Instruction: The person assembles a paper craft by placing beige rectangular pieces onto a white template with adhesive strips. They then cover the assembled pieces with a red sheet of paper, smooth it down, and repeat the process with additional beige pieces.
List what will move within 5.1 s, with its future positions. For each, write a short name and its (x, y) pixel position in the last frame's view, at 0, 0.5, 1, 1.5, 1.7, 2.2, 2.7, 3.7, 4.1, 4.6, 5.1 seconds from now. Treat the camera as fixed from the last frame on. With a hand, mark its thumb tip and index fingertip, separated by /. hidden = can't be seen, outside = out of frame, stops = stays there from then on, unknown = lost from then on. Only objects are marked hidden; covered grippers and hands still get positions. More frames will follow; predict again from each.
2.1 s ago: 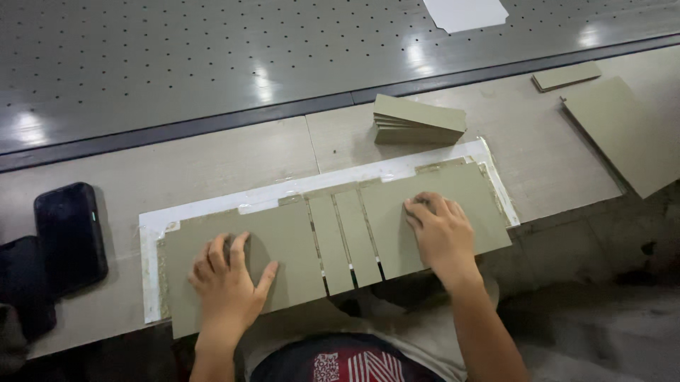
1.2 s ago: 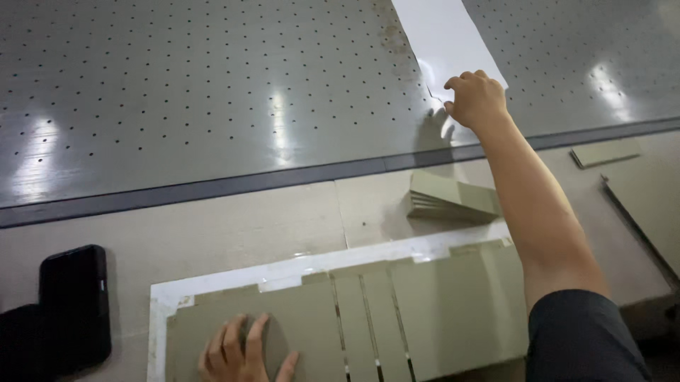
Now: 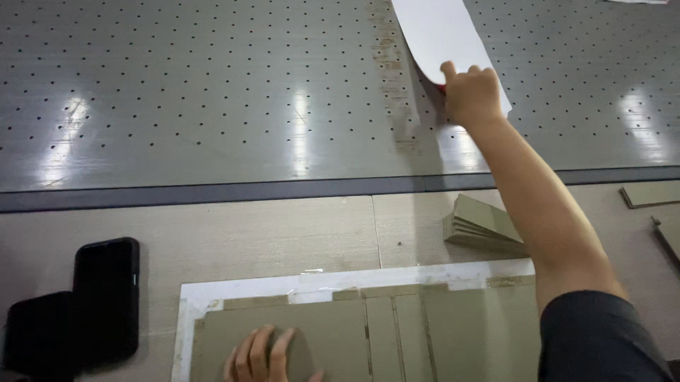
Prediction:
red paper sheet with white back: (441, 37) (530, 147) outside outside outside outside (416, 370) (401, 363) (401, 362) (405, 356) (405, 355)
left hand: (326, 376)/(289, 337) outside/(204, 353) (207, 290)/(174, 266) (105, 381)/(115, 352) outside/(171, 347) outside/(204, 334) (178, 378)/(205, 328) (194, 378)/(221, 325) (190, 378)/(220, 326) (192, 373)/(219, 324) (192, 379)/(220, 326)
right hand: (458, 100)/(450, 80) (635, 17)/(636, 31) unknown

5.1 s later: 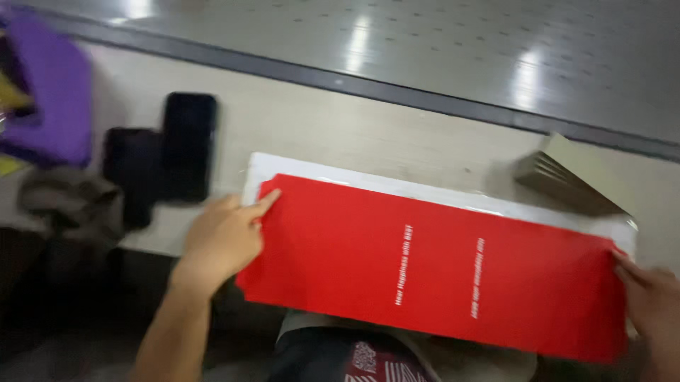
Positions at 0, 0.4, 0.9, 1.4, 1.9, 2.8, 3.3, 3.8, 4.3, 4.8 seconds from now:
red paper sheet with white back: (439, 271) (426, 266) (429, 264) (434, 267) (433, 265) (433, 265) (433, 265) (433, 265) (452, 256) outside
left hand: (250, 234)/(277, 200) (243, 225)/(255, 192) (245, 226)/(258, 191) (234, 221)/(264, 194) (358, 229)/(363, 190) (306, 230)/(284, 186) (309, 254)/(288, 211) (264, 308)/(251, 264) (152, 233)/(154, 197) outside
right hand: (618, 270)/(614, 262) (610, 267)/(614, 256) (614, 265)/(619, 259) (625, 268)/(637, 259) (455, 249)/(469, 222) (558, 260)/(604, 244) (564, 295)/(599, 272) (539, 358)/(564, 322) outside outside

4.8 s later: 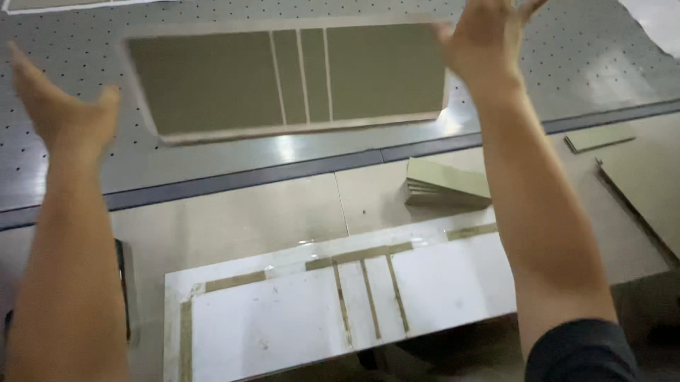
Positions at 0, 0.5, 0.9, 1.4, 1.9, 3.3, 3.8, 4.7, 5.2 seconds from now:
red paper sheet with white back: (301, 77) (65, 172) stops
large beige cardboard panel: (207, 85) (211, 70) (211, 70) (211, 70) (211, 70) (211, 70) (211, 70) hidden hidden
large beige cardboard panel: (385, 71) (103, 145) stops
narrow beige cardboard strip: (289, 77) (272, 70) (272, 70) (272, 70) (272, 70) (272, 70) (272, 70) hidden hidden
narrow beige cardboard strip: (314, 75) (292, 70) (292, 70) (292, 70) (292, 70) (292, 70) (292, 70) (292, 70) hidden
large beige cardboard panel: (648, 202) (647, 179) (666, 198) (474, 318) (470, 300) (468, 292) stops
left hand: (113, 97)/(9, 57) (217, 324)/(200, 282) (228, 365)/(220, 335) (386, 367)/(399, 349) (428, 344)/(432, 313) (412, 318)/(419, 297) (411, 320)/(420, 304) (417, 304)/(418, 268) outside
right hand: (431, 30)/outside (619, 208)/(661, 196) (653, 230)/(662, 202) (478, 370)/(458, 350) (470, 349)/(452, 336) (467, 341)/(451, 325) (635, 229)/(670, 204) outside outside

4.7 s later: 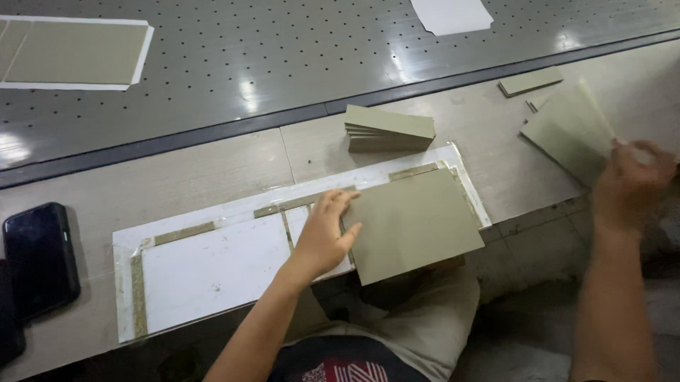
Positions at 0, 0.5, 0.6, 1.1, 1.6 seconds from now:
large beige cardboard panel: (579, 136) (257, 281) (208, 292) (207, 285) (203, 283)
left hand: (360, 233)/(360, 202) (141, 351)/(103, 349) (120, 359)/(103, 345) (229, 304)/(230, 280) (226, 298)/(232, 275)
right hand: (624, 155)/(617, 151) (308, 347)/(294, 334) (248, 352)/(233, 343) (240, 339)/(229, 330) (238, 334)/(226, 326)

